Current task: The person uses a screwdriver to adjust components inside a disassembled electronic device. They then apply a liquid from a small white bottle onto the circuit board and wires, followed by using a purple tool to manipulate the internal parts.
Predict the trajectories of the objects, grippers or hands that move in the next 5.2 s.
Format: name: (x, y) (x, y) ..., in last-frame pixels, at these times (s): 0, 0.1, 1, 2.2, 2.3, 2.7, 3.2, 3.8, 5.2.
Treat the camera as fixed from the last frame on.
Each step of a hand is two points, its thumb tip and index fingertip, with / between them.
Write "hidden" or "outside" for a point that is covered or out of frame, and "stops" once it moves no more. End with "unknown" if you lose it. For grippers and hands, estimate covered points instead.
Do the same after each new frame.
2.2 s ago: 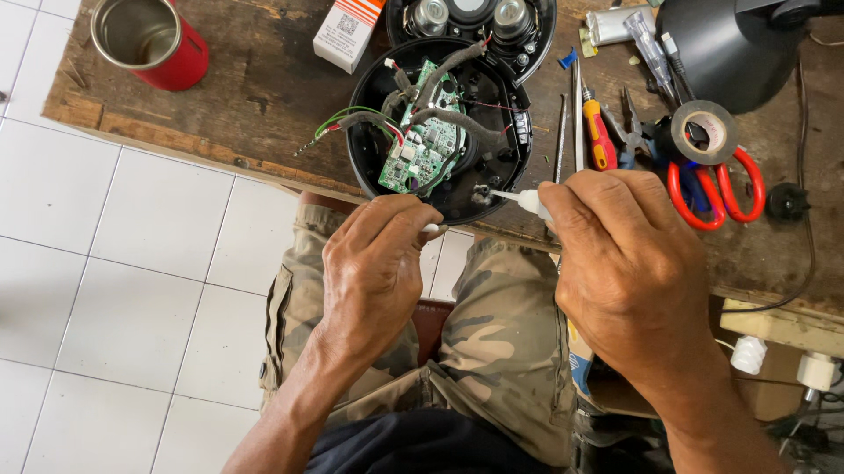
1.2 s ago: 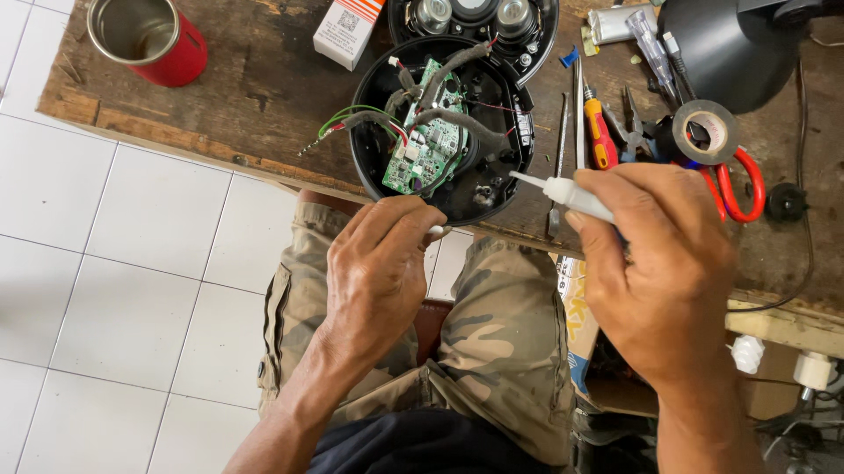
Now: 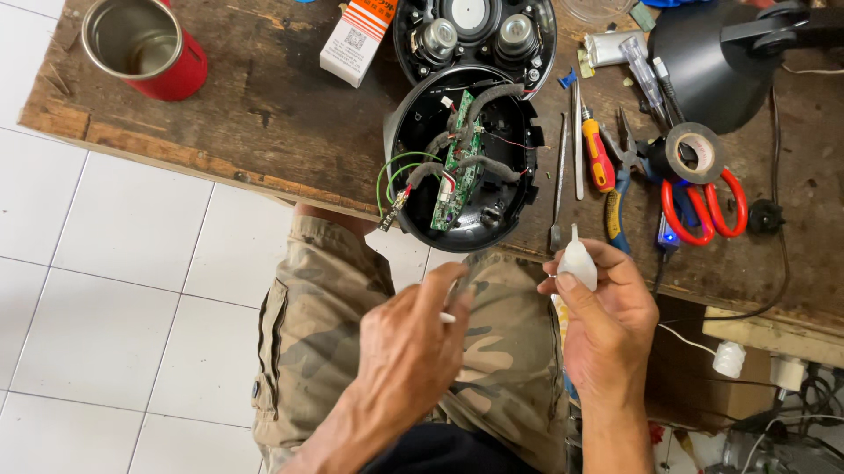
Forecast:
small white glue bottle: (576, 265) (578, 268) (543, 228) (537, 228) (537, 229) (538, 230) (534, 233) stops
white pointed bottle cap: (447, 317) (478, 313) (476, 279) stops
left hand: (469, 297)/(459, 271) (490, 291)/(487, 245) (490, 259)/(480, 209) (491, 262)/(479, 211) (491, 262)/(480, 212) (486, 258)/(476, 214) stops
right hand: (563, 280)/(578, 248) (561, 281)/(578, 253) (507, 216)/(501, 212) (507, 218)/(502, 216) (507, 218)/(502, 218) (504, 217)/(501, 219) (501, 218)/(500, 218) (502, 219)/(499, 219) (502, 217)/(495, 210)

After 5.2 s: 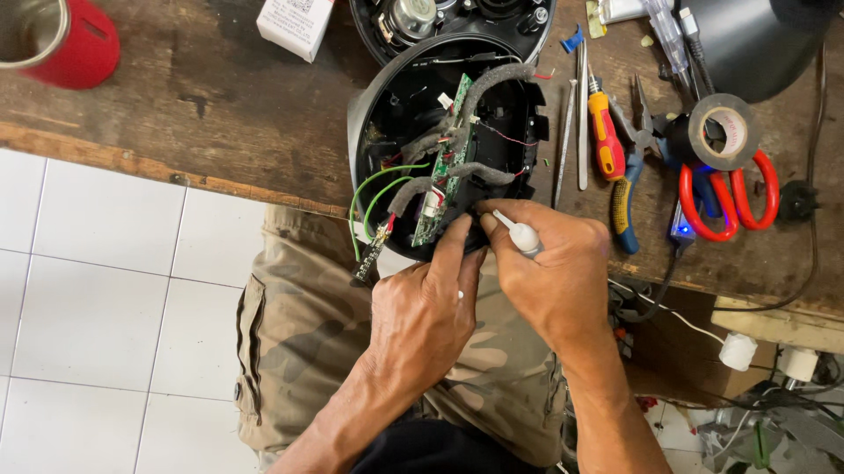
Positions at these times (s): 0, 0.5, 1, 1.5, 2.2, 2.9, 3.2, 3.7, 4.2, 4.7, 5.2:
small white glue bottle: (522, 236) (523, 236) (531, 233) (545, 228) (552, 229) (538, 238) (555, 231) (558, 230) (540, 234) (540, 239) (530, 239)
right hand: (489, 217)/(481, 209) (488, 218)/(480, 207) (490, 218)/(482, 206) (498, 215)/(490, 203) (506, 216)/(499, 219) (498, 220)/(490, 216) (507, 211)/(500, 211) (509, 213)/(502, 212) (496, 213)/(492, 211) (500, 215)/(494, 214) (491, 221)/(482, 215)

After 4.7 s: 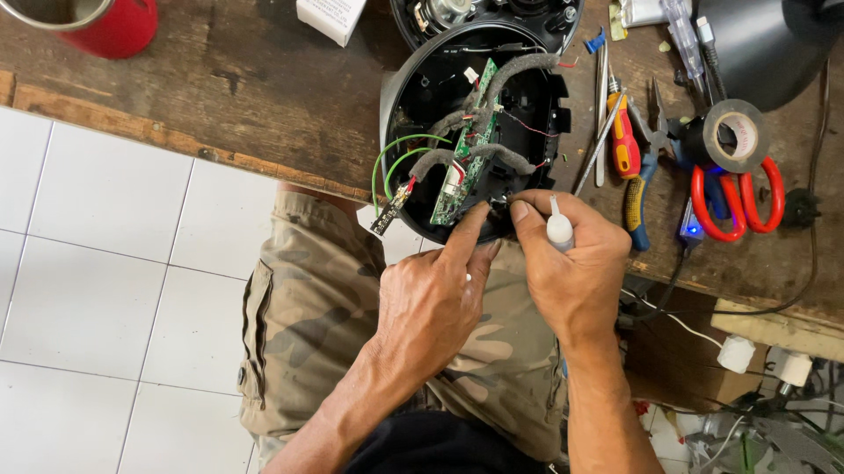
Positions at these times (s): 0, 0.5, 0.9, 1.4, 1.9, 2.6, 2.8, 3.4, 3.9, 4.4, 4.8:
small white glue bottle: (559, 229) (549, 228) (546, 233) (545, 234) (545, 233) (545, 229) (545, 230) (557, 226) (556, 222) (550, 225) (587, 223)
right hand: (521, 204)/(514, 204) (513, 210)/(503, 204) (512, 208)/(506, 205) (511, 209)/(508, 203) (510, 209)/(508, 202) (514, 207)/(507, 208) (510, 211)/(505, 210) (514, 210)/(503, 203) (508, 205)/(503, 211) (502, 205)/(503, 211) (534, 203)/(528, 197)

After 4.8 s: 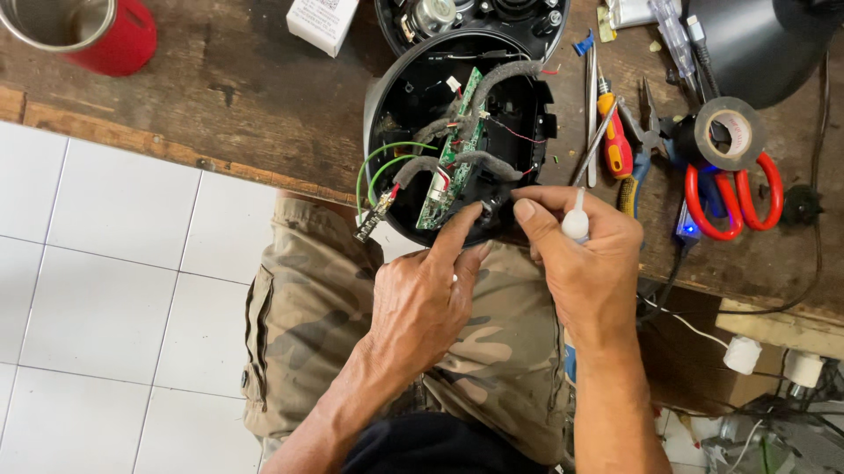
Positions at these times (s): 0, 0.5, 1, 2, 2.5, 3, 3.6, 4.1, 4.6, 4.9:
small white glue bottle: (575, 224) (541, 228) (532, 231) (532, 234) (585, 228) (610, 225) (544, 231) (538, 230) (539, 230) (563, 224)
white pointed bottle cap: (455, 278) (453, 280) (451, 280) (451, 282) (454, 286) (471, 293) (467, 283) (461, 281) (459, 283) (456, 291)
right hand: (522, 204)/(516, 198) (496, 209)/(495, 225) (497, 208)/(495, 212) (492, 211)/(495, 214) (531, 202)/(524, 196) (546, 203)/(537, 196) (499, 212)/(497, 219) (496, 212)/(493, 216) (493, 213)/(492, 214) (508, 203)/(505, 199)

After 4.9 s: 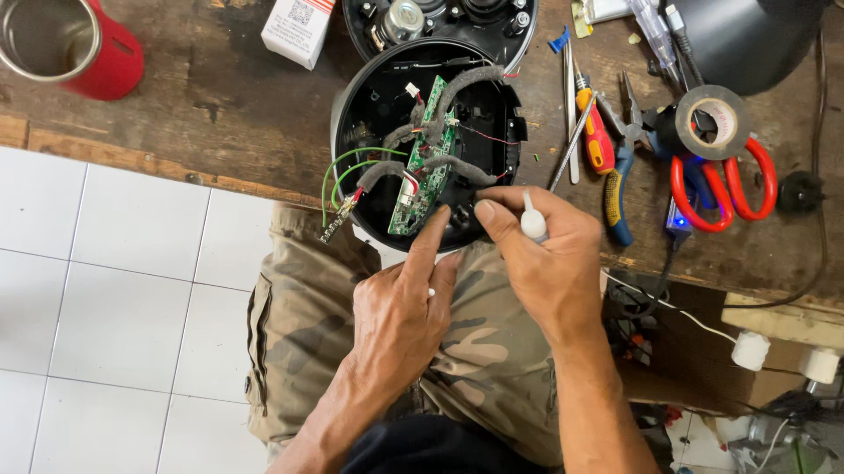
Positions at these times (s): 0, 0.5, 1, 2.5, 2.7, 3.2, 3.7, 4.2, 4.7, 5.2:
small white glue bottle: (533, 222) (553, 264) (457, 346) (814, 113) (814, 119) (819, 125) stops
white pointed bottle cap: (431, 292) (392, 310) (388, 333) outside outside outside stops
left hand: (453, 260)/(441, 212) (401, 304)/(418, 287) (408, 329)/(421, 306) (426, 251)/(416, 215) (411, 247)/(407, 207) (437, 248)/(434, 209) stops
right hand: (482, 204)/(482, 200) (518, 285)/(530, 242) (430, 360)/(441, 323) (799, 113)/(831, 89) (808, 120)/outside (481, 223)/(466, 213) (452, 213)/(439, 205) (451, 212)/(438, 203) (455, 211)/(444, 196) (505, 200)/(490, 189)

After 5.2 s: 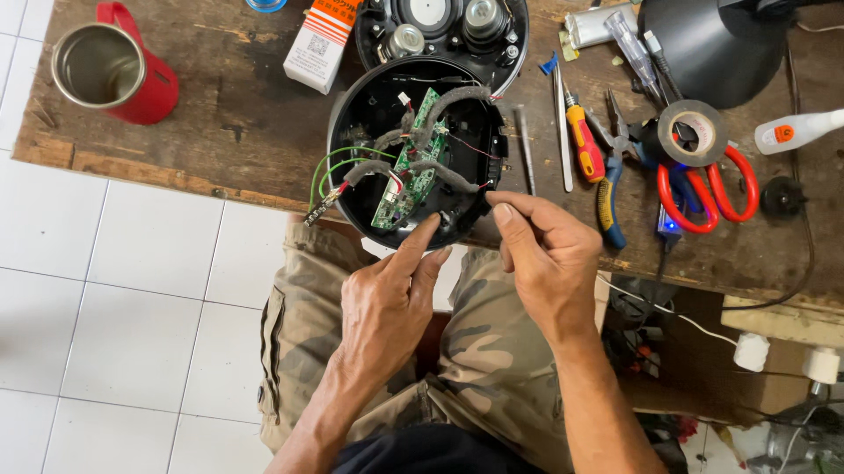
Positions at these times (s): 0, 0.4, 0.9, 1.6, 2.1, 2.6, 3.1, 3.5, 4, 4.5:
right hand: (502, 206)/(487, 196) (509, 197)/(497, 188) (493, 209)/(481, 197) (454, 215)/(443, 216) (449, 217)/(438, 218) (449, 217)/(439, 218) (462, 206)/(444, 206) (478, 213)/(467, 207) (451, 217)/(439, 214) (450, 217)/(441, 219)

